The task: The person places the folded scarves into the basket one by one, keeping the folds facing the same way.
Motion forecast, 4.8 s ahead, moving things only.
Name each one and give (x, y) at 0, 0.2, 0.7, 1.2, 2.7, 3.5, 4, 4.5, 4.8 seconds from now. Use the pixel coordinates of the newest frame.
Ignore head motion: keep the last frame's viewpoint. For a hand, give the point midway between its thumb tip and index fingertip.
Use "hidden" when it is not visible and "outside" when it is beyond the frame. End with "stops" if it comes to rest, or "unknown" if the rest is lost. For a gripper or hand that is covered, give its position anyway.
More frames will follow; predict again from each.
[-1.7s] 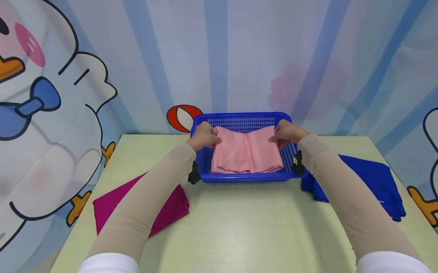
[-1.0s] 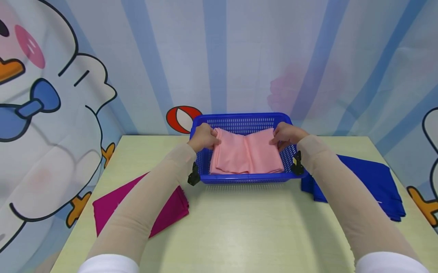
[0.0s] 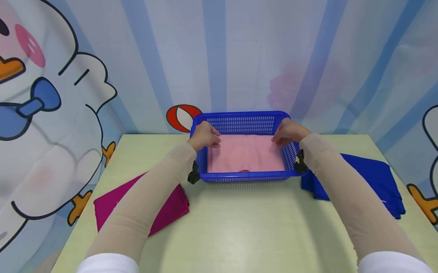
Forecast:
left hand: (220, 138) (220, 138) (220, 136) (220, 137) (199, 141) (183, 146) (174, 150) (163, 156) (156, 162)
right hand: (268, 139) (269, 137) (272, 134) (271, 136) (239, 148) (219, 159) (208, 168) (200, 185) (197, 191)

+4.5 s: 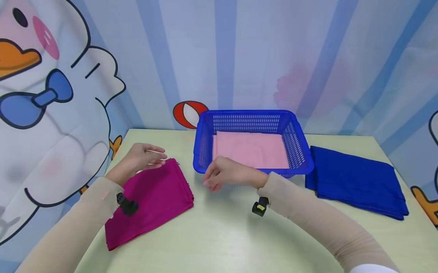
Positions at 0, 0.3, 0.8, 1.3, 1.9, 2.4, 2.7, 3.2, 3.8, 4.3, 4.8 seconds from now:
left hand: (169, 152) (162, 157) (149, 166) (137, 176) (127, 189) (121, 195) (114, 197) (114, 201) (116, 203) (118, 205) (118, 206)
right hand: (205, 180) (202, 186) (197, 188) (196, 187) (194, 185) (191, 186) (189, 185) (186, 186) (187, 190) (188, 193) (189, 197)

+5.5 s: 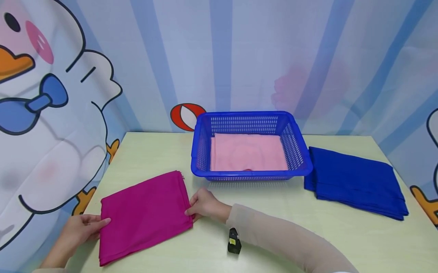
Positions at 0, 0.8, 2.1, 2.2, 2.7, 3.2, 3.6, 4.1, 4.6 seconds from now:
magenta folded scarf: (144, 216) (144, 216) (145, 219) (145, 219) (146, 220) (148, 223) (149, 223) (152, 225) (157, 226)
right hand: (188, 209) (187, 204) (188, 210) (188, 211) (188, 214) (191, 216) (193, 217) (196, 218) (200, 220)

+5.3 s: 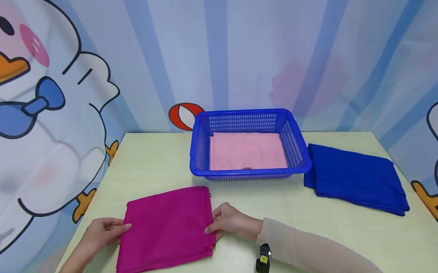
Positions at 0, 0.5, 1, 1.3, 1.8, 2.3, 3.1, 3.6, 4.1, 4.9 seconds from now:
magenta folded scarf: (167, 229) (172, 229) (179, 229) (183, 229) (193, 231) (203, 231) (216, 232) (220, 231) (225, 232) (238, 231)
left hand: (136, 216) (141, 217) (146, 217) (150, 218) (160, 218) (168, 217) (180, 215) (184, 216) (190, 215) (201, 214)
right hand: (209, 223) (214, 225) (219, 227) (224, 228) (235, 229) (242, 231) (252, 233) (256, 233) (261, 232) (271, 230)

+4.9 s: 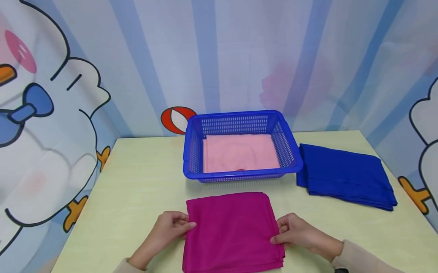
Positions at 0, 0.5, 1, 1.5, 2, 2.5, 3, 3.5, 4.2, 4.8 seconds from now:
magenta folded scarf: (233, 232) (242, 231) (247, 231) stops
left hand: (196, 217) (203, 217) (207, 217) (207, 216) (207, 216) (206, 217) (205, 217) (205, 217) (205, 215) (205, 213)
right hand: (265, 230) (273, 228) (277, 228) (280, 224) (277, 214) (278, 217) (277, 217) (276, 215) stops

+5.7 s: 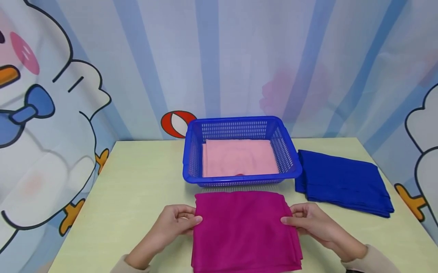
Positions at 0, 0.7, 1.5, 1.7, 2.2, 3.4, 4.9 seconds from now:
magenta folded scarf: (245, 231) (247, 226) (249, 216) (249, 212) (248, 200) (249, 176) (247, 153)
left hand: (202, 210) (201, 204) (201, 195) (200, 191) (200, 181) (202, 159) (205, 138)
right hand: (278, 213) (280, 205) (282, 195) (282, 191) (281, 180) (281, 159) (279, 139)

